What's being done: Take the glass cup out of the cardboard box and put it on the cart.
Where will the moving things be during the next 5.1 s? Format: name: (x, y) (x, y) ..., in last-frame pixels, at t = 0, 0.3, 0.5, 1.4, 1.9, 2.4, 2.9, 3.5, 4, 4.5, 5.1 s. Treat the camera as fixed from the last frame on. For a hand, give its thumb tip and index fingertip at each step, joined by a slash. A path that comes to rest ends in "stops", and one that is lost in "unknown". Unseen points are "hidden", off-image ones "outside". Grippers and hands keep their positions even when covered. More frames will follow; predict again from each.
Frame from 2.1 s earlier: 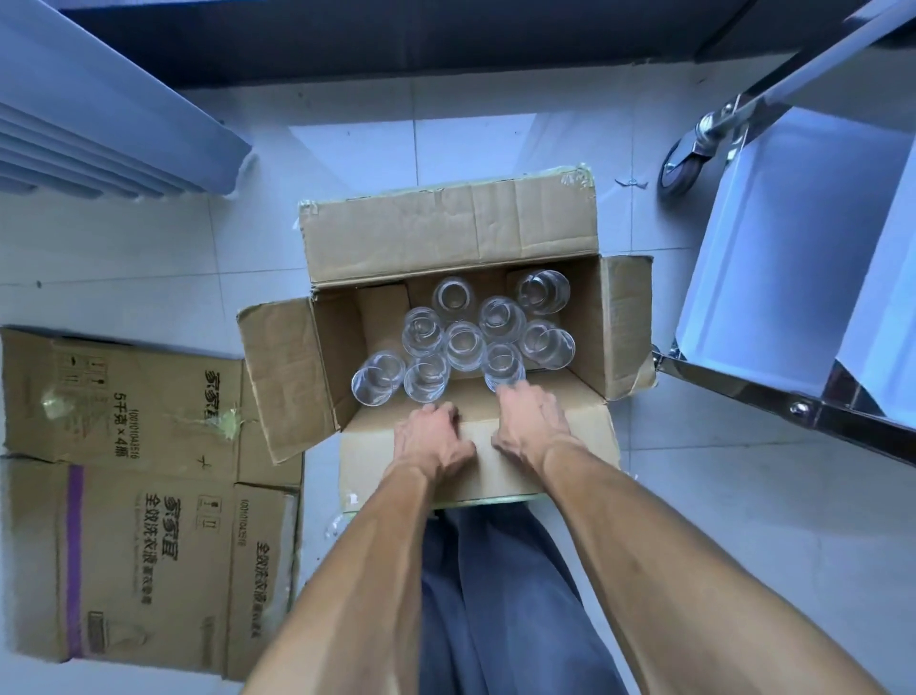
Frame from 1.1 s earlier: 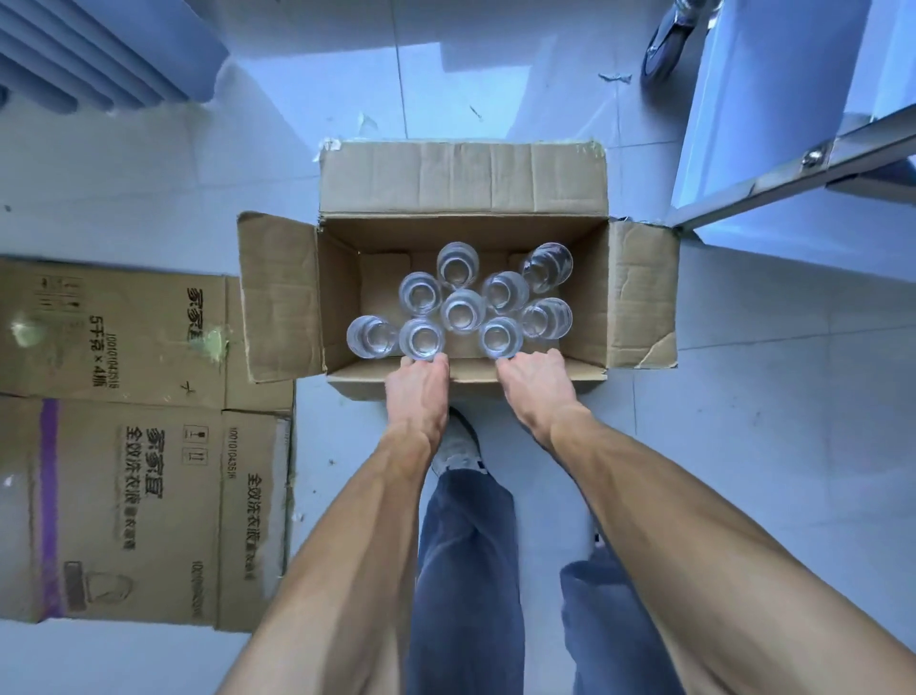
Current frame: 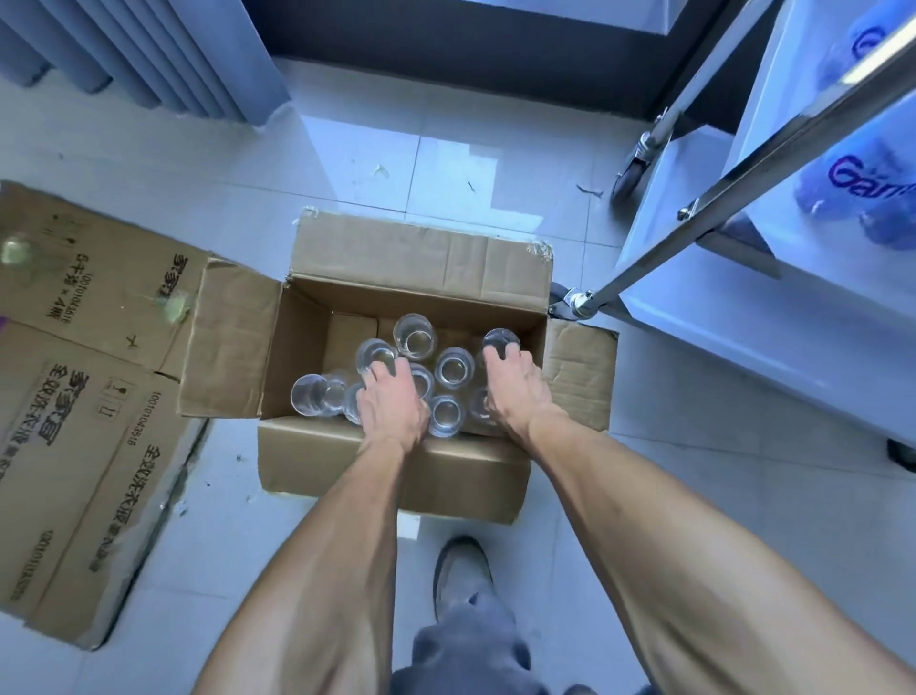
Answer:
clear glass cup: (415, 337) (415, 337) (406, 302) (403, 282) (486, 207) (630, 257) (643, 250) (648, 257) (652, 256) (675, 249) (707, 239)
clear glass cup: (499, 347) (499, 347) (482, 319) (466, 294) (539, 250) (699, 286) (698, 277) (715, 287) (716, 285) (734, 275) (760, 260)
left hand: (411, 392)/(400, 372) (423, 349)/(407, 320) (426, 332)/(415, 309) (457, 354)/(428, 325) (601, 343)/(559, 294) (763, 369)/(735, 309) (767, 298)/(745, 267) (754, 284)/(727, 248) (738, 263)/(703, 252) (706, 254)/(704, 242) (619, 336)/(619, 328)
right hand: (495, 386)/(492, 361) (500, 350)/(495, 325) (494, 345)/(489, 323) (514, 348)/(508, 323) (615, 364)/(642, 333) (794, 379)/(850, 339) (791, 311)/(822, 268) (767, 302)/(814, 290) (752, 290)/(780, 279) (767, 272)/(779, 257) (686, 333)/(689, 320)

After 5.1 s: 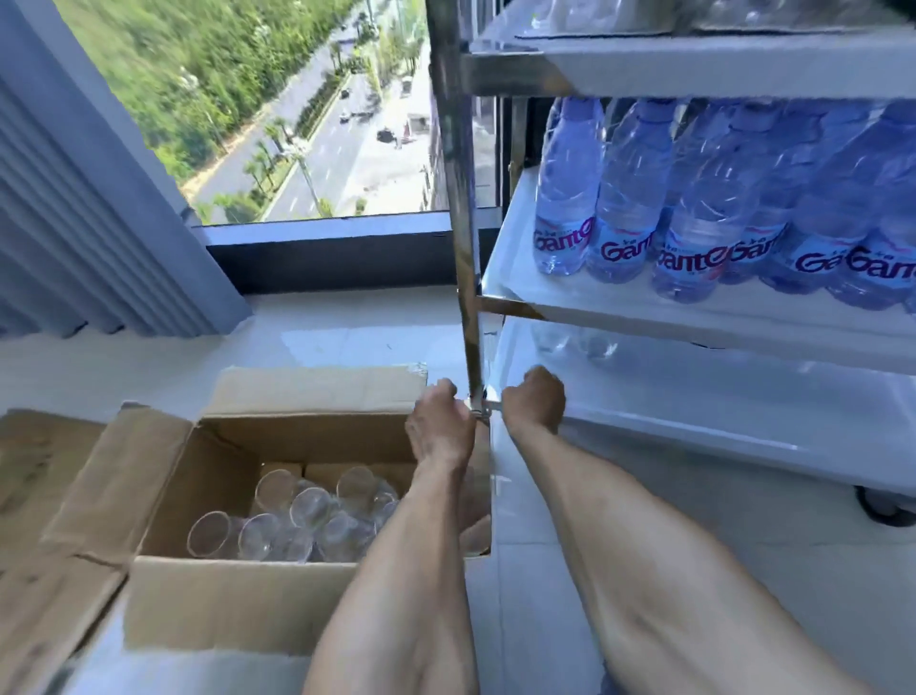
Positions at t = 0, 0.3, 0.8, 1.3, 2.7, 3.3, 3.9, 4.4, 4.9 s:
clear glass cup: (313, 509) (313, 509) (313, 509) (307, 470) (559, 347) (544, 353) stops
clear glass cup: (359, 490) (357, 493) (352, 496) (362, 461) (602, 352) stops
clear glass cup: (281, 492) (281, 492) (281, 492) (281, 492) (281, 492) (281, 492) (281, 492) (285, 483) (320, 468)
clear glass cup: (388, 535) (388, 535) (388, 535) (388, 535) (388, 535) (388, 535) (388, 535) (387, 540) (374, 493)
left hand: (454, 403)/(458, 399) (347, 462)/(329, 456) (305, 513)/(294, 491) (328, 485)/(290, 467) (574, 356)/(537, 326) (556, 357)/(522, 327) (333, 451)/(322, 441) (300, 495)/(253, 484) (327, 478)/(290, 460)
right hand: (519, 391)/(524, 383) (392, 453)/(391, 439) (363, 510)/(352, 469) (362, 471)/(372, 440) (602, 360)/(624, 343) (597, 375)/(650, 356) (382, 469)/(379, 451) (381, 530)/(380, 486) (377, 507)/(390, 466)

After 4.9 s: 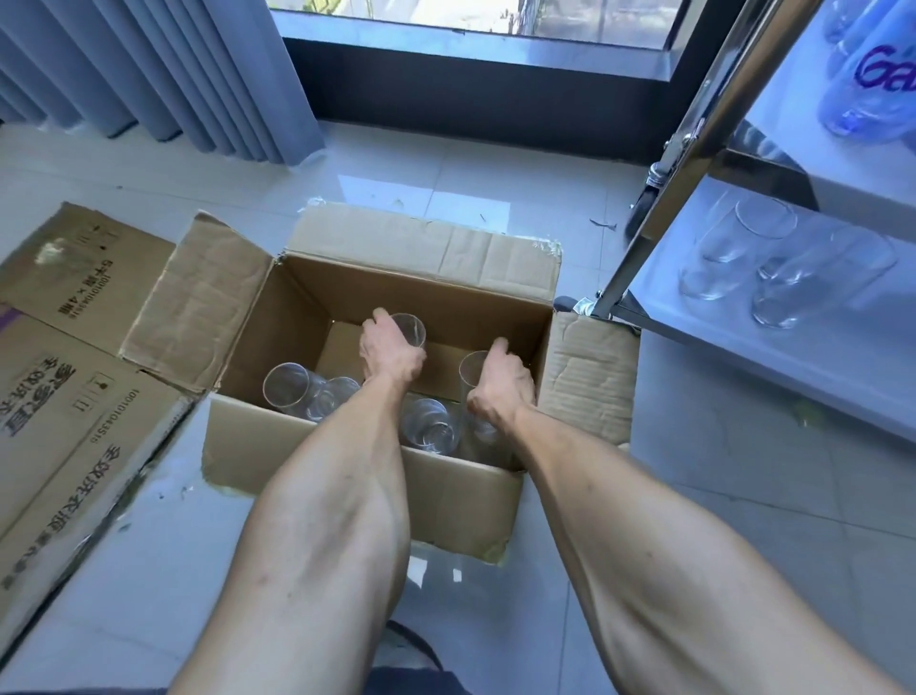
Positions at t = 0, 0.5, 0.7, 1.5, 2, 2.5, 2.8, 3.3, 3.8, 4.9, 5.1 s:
clear glass cup: (405, 337) (430, 267) (525, 232) (742, 274) (734, 273) (731, 258) (726, 254) (720, 264) stops
clear glass cup: (479, 381) (540, 314) (652, 299) (858, 310) (841, 296) (817, 293) (809, 288) (799, 292) stops
clear glass cup: (335, 398) (335, 398) (335, 398) (335, 398) (335, 398) (335, 398) (335, 398) (335, 398) (335, 398) (390, 374) (409, 332)
clear glass cup: (429, 427) (429, 427) (429, 427) (429, 427) (429, 427) (429, 427) (429, 427) (429, 427) hidden (444, 392) (478, 337)
left hand: (420, 350)/(381, 322) (471, 260)/(407, 241) (592, 227)/(507, 195) (805, 290)/(745, 261) (789, 301)/(725, 254) (761, 301)/(712, 260) (760, 288)/(708, 248) (761, 290)/(691, 233) (563, 291)/(555, 292) (412, 388)/(369, 364) (438, 346)/(387, 317)
right hand: (479, 396)/(497, 355) (526, 310)/(578, 276) (628, 301)/(702, 255) (839, 339)/(893, 301) (808, 319)/(874, 297) (788, 334)/(838, 314) (785, 327)/(839, 301) (784, 337)/(826, 327) (644, 299)/(632, 287) (442, 415)/(455, 378) (470, 357)/(499, 319)

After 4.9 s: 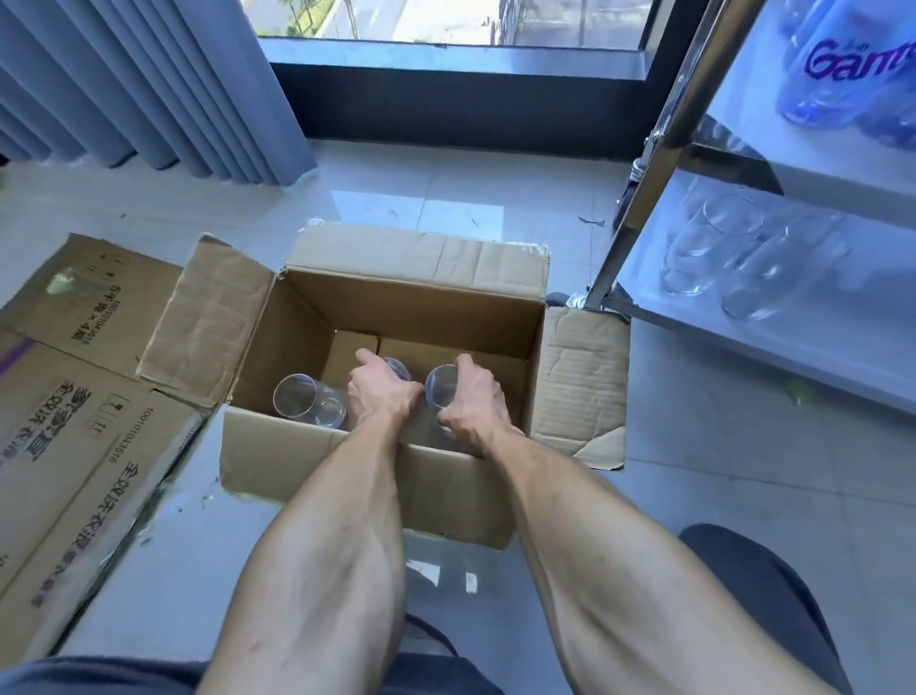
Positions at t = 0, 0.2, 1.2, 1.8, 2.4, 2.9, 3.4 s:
clear glass cup: (394, 377) (412, 335) outside outside outside stops
clear glass cup: (447, 390) (479, 334) outside outside outside outside (907, 302)
left hand: (416, 388)/(374, 368) (438, 345)/(388, 321) outside/(877, 273) (907, 316)/(880, 244) (851, 317)/(804, 331) (788, 327)/(777, 338) (758, 299)/(664, 258)
right hand: (446, 412)/(457, 376) (469, 354)/(494, 317) outside outside (902, 342)/outside (903, 339)/outside (850, 334)/(904, 325)

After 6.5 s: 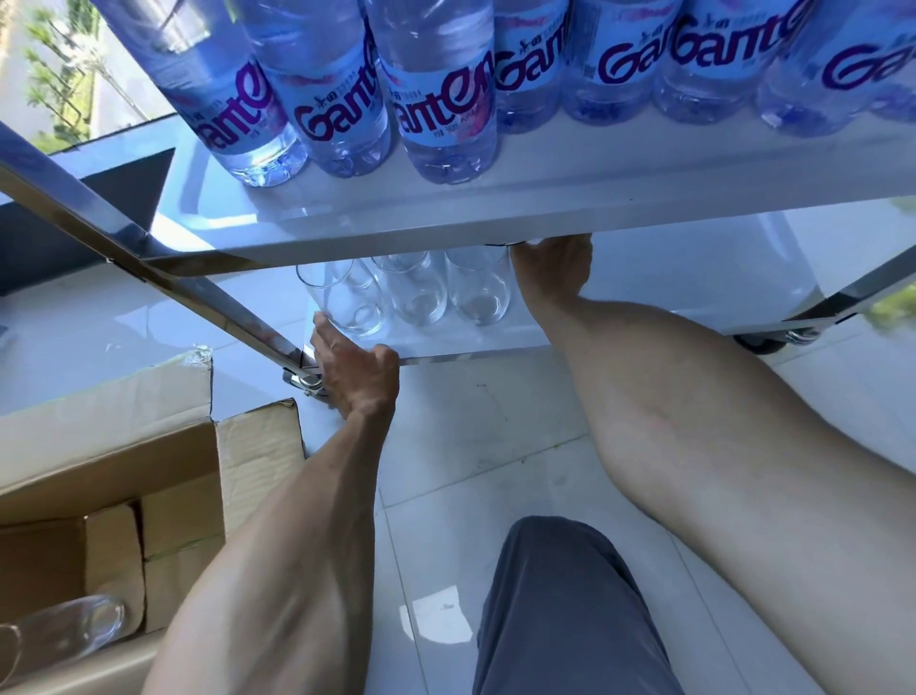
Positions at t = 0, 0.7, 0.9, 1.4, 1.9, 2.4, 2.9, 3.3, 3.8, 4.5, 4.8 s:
clear glass cup: (538, 258) (560, 264) (556, 267) (552, 279) stops
clear glass cup: (60, 635) (60, 635) (60, 635) (60, 635) (60, 635) (54, 643) (129, 519) (330, 380) (622, 289) (621, 264) (617, 277)
left hand: (371, 352)/(318, 316) (398, 329)/(316, 318) (395, 336)/(313, 321) (267, 389)/(268, 379) (69, 578)/(31, 574) (52, 635)/(42, 623) (39, 527)/(53, 517) (166, 314)/(208, 318) (536, 348)/(502, 353) (579, 295)/(550, 315) (535, 354)/(535, 361)
right hand: (519, 226)/(566, 219) (529, 301)/(587, 269) (530, 310)/(589, 271) (438, 367)/(438, 348) (100, 537)/(104, 521) (178, 564)/(185, 553) (109, 602)/(128, 509) (286, 468)/(344, 385) (596, 340)/(667, 308) (604, 299)/(661, 255) (609, 335)/(638, 329)

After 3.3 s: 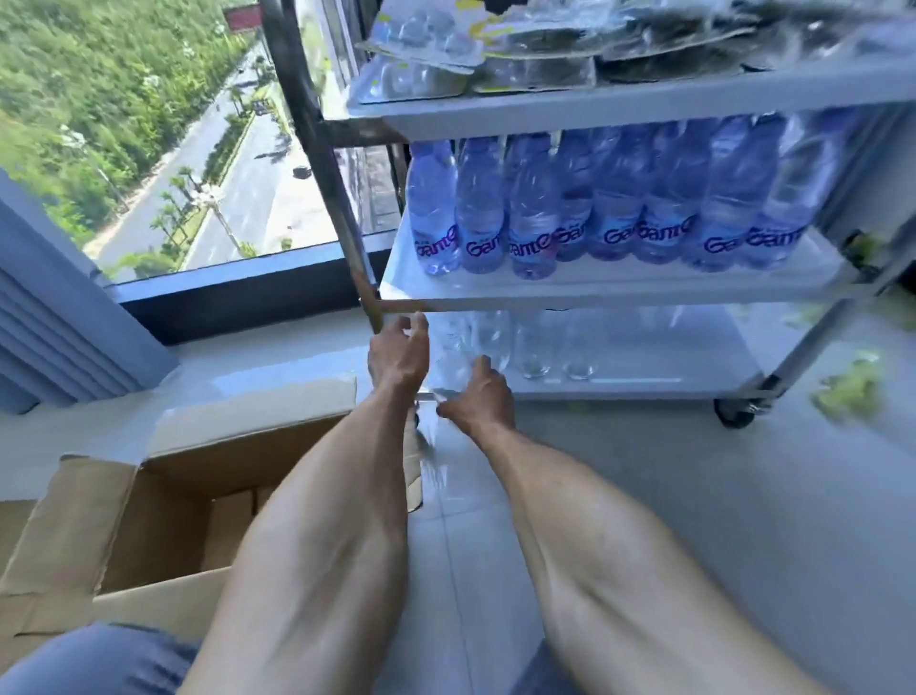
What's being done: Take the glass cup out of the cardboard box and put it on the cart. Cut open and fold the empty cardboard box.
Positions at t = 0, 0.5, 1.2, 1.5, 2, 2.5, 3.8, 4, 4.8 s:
clear glass cup: (455, 378) (630, 356) (630, 347) (628, 356) (628, 356) (628, 356) hidden hidden hidden
left hand: (419, 314)/(421, 325) (575, 380)/(552, 385) (602, 358)/(583, 371) (573, 388)/(574, 390) (412, 374)/(413, 375) (215, 424)/(205, 418) unknown
right hand: (441, 406)/(473, 371) (612, 376)/(655, 362) (618, 361)/(653, 338) (622, 383)/(641, 383) (452, 383)/(461, 374) (291, 398)/(298, 384) outside unknown

